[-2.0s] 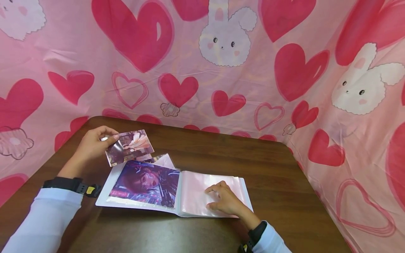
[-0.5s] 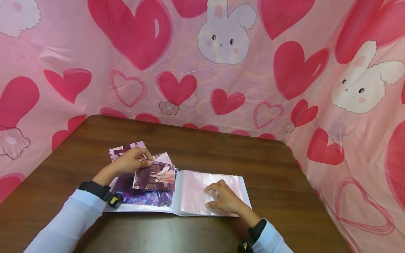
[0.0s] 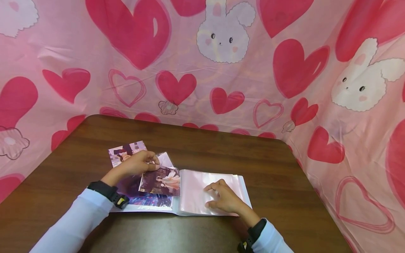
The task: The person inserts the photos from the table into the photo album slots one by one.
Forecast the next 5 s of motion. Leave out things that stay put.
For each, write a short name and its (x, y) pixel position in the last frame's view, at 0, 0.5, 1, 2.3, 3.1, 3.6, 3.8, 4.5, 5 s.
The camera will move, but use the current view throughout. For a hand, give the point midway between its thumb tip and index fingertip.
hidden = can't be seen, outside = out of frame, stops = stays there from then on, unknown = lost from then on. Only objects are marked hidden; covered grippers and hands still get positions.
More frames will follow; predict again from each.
small photo of figure in peach robe: (160, 181) (164, 182) (162, 182) (166, 187) (167, 188) (169, 189) (171, 189) (173, 188) (178, 188)
left hand: (155, 168) (158, 170) (155, 171) (150, 187) (151, 193) (152, 192) (156, 191) (158, 189) (164, 189)
right hand: (202, 200) (203, 200) (203, 200) (224, 196) stops

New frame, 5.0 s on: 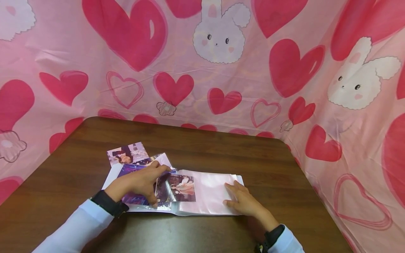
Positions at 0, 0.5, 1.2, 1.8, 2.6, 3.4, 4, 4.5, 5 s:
small photo of figure in peach robe: (176, 188) (177, 188) (182, 188) (189, 190) (199, 191) (205, 191) stops
left hand: (162, 189) (162, 188) (167, 184) (174, 183) (180, 181) (181, 174) (182, 178) (172, 176) (167, 184)

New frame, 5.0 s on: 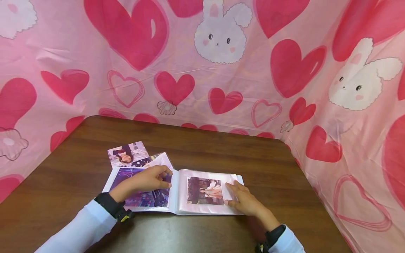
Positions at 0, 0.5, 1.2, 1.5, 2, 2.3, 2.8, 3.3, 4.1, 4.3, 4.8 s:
large photo of woman in lavender dress: (155, 161) (155, 161) (155, 161) (154, 163) (151, 163) (150, 163) (148, 163) stops
left hand: (168, 183) (155, 168) (140, 162) (138, 164) (137, 164) (139, 162) (142, 165) (157, 169) (187, 209) (187, 213) (184, 210)

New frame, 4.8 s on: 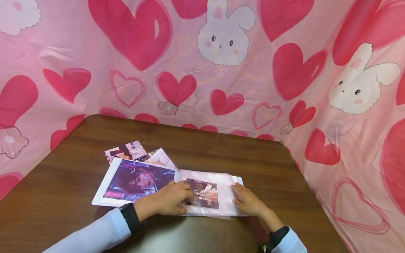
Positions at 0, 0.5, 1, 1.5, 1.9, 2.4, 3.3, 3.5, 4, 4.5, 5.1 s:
small photo of figure in peach robe: (201, 193) (205, 183) (202, 175) (177, 171) (168, 170) (155, 176) (144, 193) stops
left hand: (185, 211) (187, 202) (193, 191) (174, 173) (152, 164) (128, 170) (111, 201) (110, 203) (114, 197) (123, 176) (123, 169)

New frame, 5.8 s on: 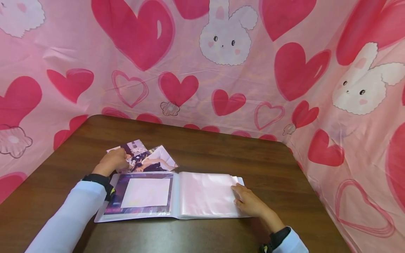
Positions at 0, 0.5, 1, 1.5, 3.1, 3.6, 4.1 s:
large photo of woman in lavender dress: (146, 163) (147, 163) (145, 162) (143, 161) hidden (140, 157) (138, 158)
small photo of woman in black: (128, 153) (130, 152) (129, 152) (129, 151) hidden (123, 148) (120, 148)

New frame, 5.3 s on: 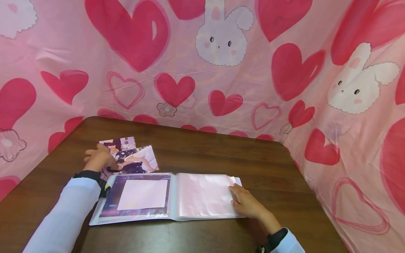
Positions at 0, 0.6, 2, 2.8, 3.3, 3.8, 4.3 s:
large photo of woman in lavender dress: (129, 163) (125, 164) (124, 163) hidden hidden (123, 145) (137, 146)
small photo of woman in black: (118, 148) (123, 148) (123, 147) hidden hidden (116, 165) (116, 165)

